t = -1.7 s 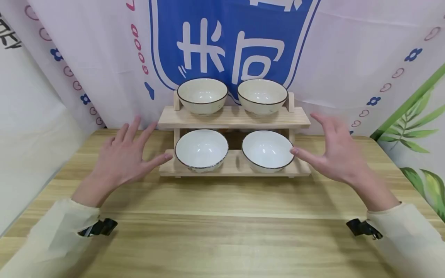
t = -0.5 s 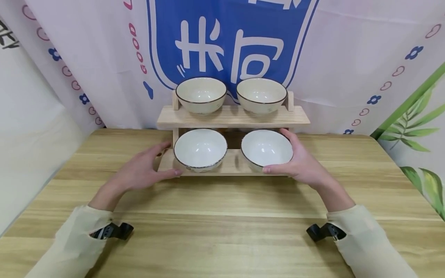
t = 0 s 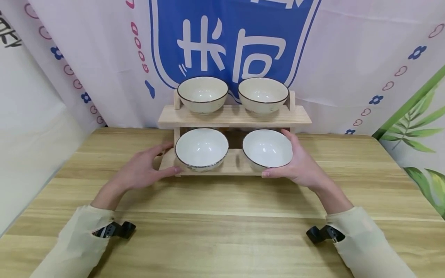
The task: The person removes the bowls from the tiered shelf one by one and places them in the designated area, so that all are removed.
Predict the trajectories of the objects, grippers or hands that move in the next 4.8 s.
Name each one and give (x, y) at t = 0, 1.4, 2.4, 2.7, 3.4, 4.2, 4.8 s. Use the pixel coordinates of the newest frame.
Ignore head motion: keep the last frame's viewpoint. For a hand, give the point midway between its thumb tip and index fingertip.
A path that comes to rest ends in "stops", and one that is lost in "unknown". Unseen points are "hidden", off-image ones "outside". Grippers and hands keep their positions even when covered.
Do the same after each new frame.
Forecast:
white bowl with brown rim: (268, 150) (268, 151) (267, 154) (266, 156) (263, 166) (251, 179) (237, 189)
right hand: (267, 148) (265, 149) (265, 153) (264, 155) (261, 164) (250, 178) (235, 187)

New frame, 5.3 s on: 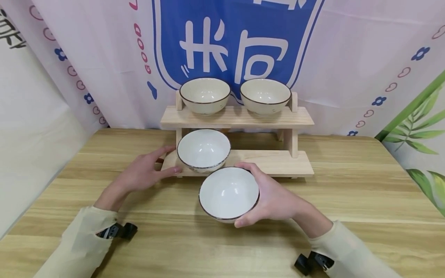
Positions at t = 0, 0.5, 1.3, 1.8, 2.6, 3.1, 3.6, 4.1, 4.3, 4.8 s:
white bowl with brown rim: (229, 195) (219, 201) (211, 204) (209, 204) stops
right hand: (229, 191) (220, 197) (212, 200) (210, 200) (211, 197) (221, 178) (220, 161) (213, 152) (208, 150) (203, 149)

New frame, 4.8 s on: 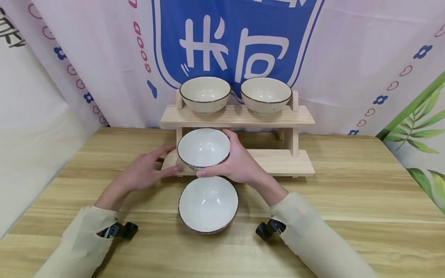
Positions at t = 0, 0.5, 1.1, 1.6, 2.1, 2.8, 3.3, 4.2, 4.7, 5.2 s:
white bowl with patterned outside: (204, 150) (203, 149) (203, 149) (204, 152) (211, 150) (220, 150) (231, 153) (254, 168) (266, 179) (268, 189)
right hand: (203, 148) (203, 147) (202, 147) (205, 149) (212, 147) (220, 148) (231, 151) (254, 166) (263, 178) (266, 187)

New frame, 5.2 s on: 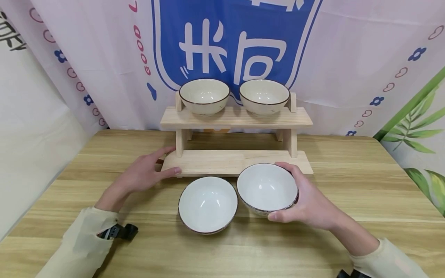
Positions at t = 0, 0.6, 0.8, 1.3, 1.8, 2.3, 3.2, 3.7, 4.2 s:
white bowl with patterned outside: (267, 189) (268, 198) stops
right hand: (265, 187) (266, 194) (267, 196) (266, 200) (269, 192) (277, 153) (276, 100) (270, 96) (267, 93)

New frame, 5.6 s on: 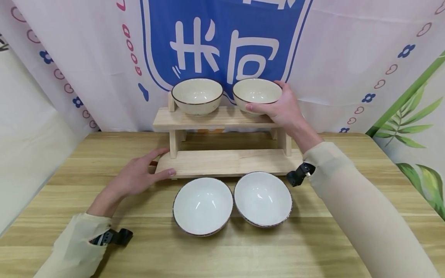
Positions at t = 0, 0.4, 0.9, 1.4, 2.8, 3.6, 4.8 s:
cream bowl with brown rim: (257, 96) (262, 96) (272, 97) (279, 102) (302, 141) (314, 171) (324, 194)
right hand: (255, 93) (260, 93) (268, 95) (275, 100) (299, 141) (313, 171) (322, 190)

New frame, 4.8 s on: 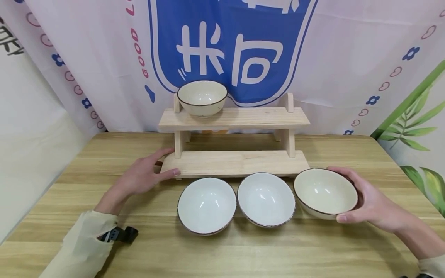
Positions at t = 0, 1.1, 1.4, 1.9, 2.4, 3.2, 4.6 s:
cream bowl with brown rim: (325, 194) (321, 196) (318, 199) stops
right hand: (325, 191) (322, 194) (322, 177) (301, 146) (266, 123) (230, 104) (202, 93)

